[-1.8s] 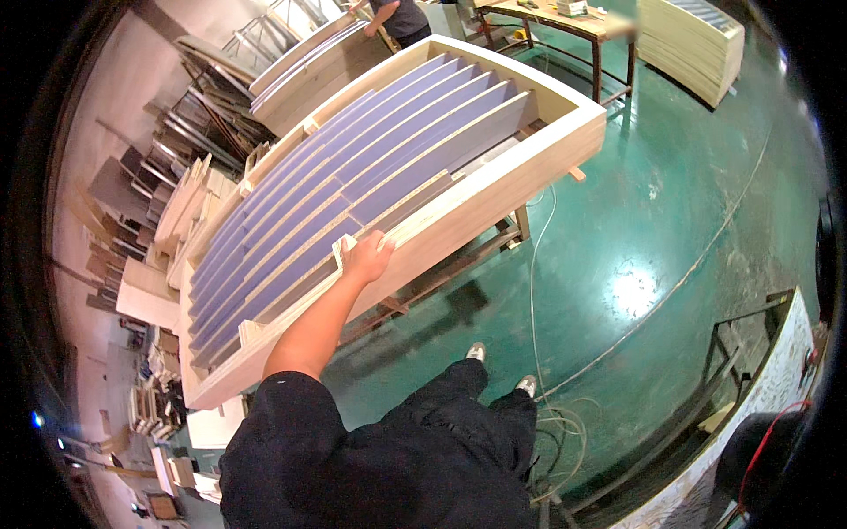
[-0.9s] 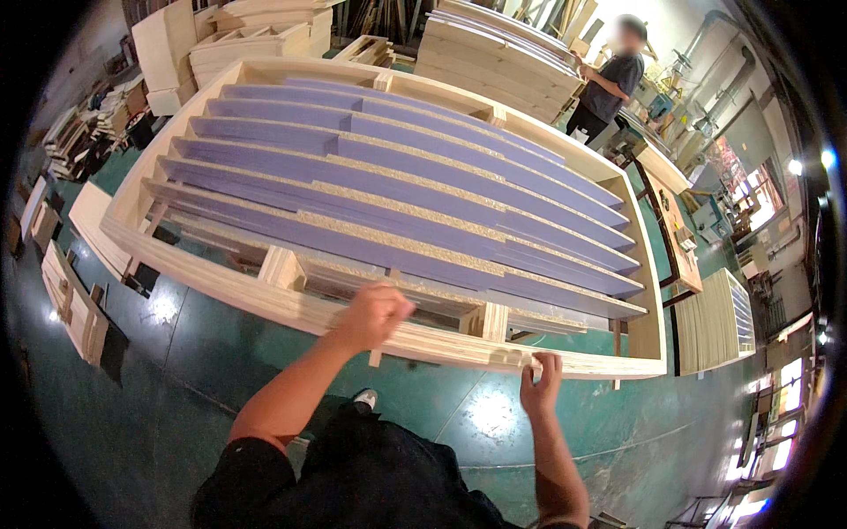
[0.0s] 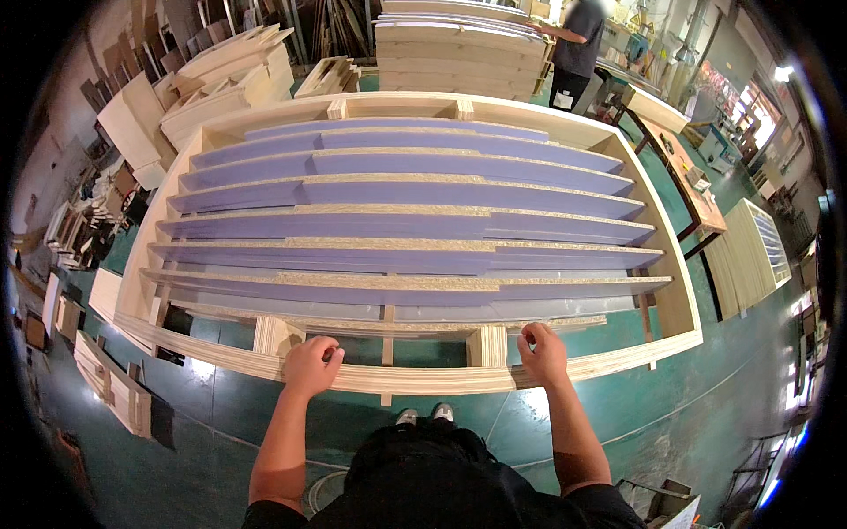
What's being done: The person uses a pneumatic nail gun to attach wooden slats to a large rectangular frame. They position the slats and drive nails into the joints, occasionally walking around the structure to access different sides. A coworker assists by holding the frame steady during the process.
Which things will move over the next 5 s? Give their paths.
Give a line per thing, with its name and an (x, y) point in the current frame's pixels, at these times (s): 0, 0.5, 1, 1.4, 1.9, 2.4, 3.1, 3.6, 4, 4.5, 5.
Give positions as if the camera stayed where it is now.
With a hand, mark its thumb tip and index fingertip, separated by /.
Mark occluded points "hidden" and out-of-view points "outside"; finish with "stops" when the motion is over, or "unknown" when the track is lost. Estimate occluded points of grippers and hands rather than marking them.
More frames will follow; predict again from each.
left hand: (341, 352)/(334, 348) (339, 349)/(332, 345) (340, 348)/(333, 342) (340, 348)/(333, 342) (339, 348)/(333, 343) (339, 346)/(333, 344) (329, 343)/(323, 352) (345, 362)/(340, 364) (342, 357)/(338, 358) (318, 349)/(316, 347) (283, 344)/(274, 332)
right hand: (521, 338)/(526, 336) (517, 340)/(522, 334) (521, 336)/(526, 332) (520, 337)/(525, 332) (519, 335)/(525, 330) (518, 337)/(523, 330) (513, 341)/(518, 334) (531, 334)/(537, 335) (527, 336)/(531, 337) (517, 346)/(521, 331) (487, 344)/(493, 326)

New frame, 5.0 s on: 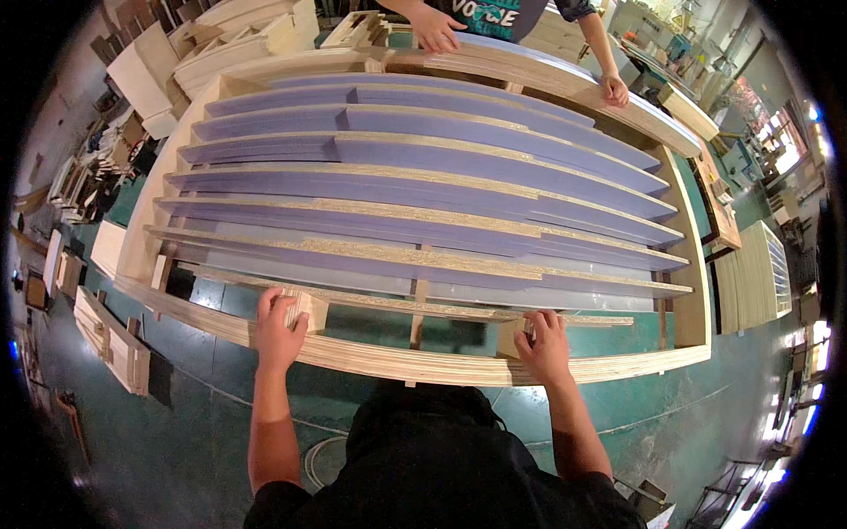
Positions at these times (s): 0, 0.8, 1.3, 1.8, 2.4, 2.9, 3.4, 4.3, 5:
long purple-faced particleboard slat: hidden (487, 66) (487, 66) (398, 300) (421, 304) (397, 303) (398, 301) (415, 301) (417, 305)
left hand: (303, 318)/(292, 304) (295, 315)/(288, 306) (290, 315)/(286, 307) (297, 315)/(292, 307) (289, 312)/(287, 308) (302, 312)/(297, 303) (311, 303)/(302, 282) (281, 297)/(300, 282) (300, 298)/(297, 283)
right hand: (520, 335)/(528, 317) (521, 334)/(531, 317) (541, 341)/(553, 329) (540, 332)/(544, 307) (537, 314)/(535, 300) (523, 309)/(527, 312) (521, 307)/(525, 310) (519, 309)/(524, 306) (514, 346)/(522, 338)

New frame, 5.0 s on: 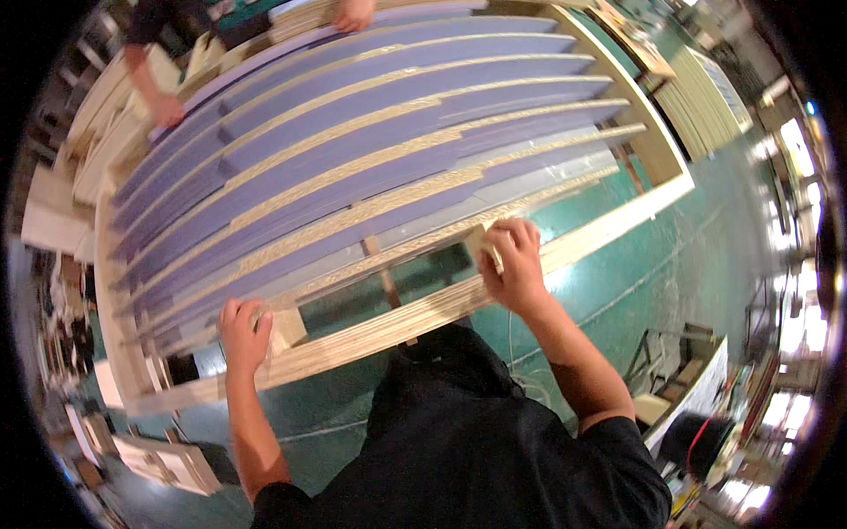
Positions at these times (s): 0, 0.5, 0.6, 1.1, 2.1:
yellow and black pneumatic nail gun: (683, 501) (683, 501) (683, 501) (632, 494) (576, 416)
long purple-faced particleboard slat: (377, 262) (370, 192) (378, 158) (382, 176) (396, 231)
left hand: (267, 318)/(257, 305) (240, 301)/(229, 292) (235, 288)/(225, 277) (289, 244)/(276, 219) (337, 264)/(331, 253)
right hand: (486, 253)/(488, 241) (532, 381)/(534, 378) (537, 405)/(537, 405) (584, 489)/(585, 502) (571, 420)/(574, 419)

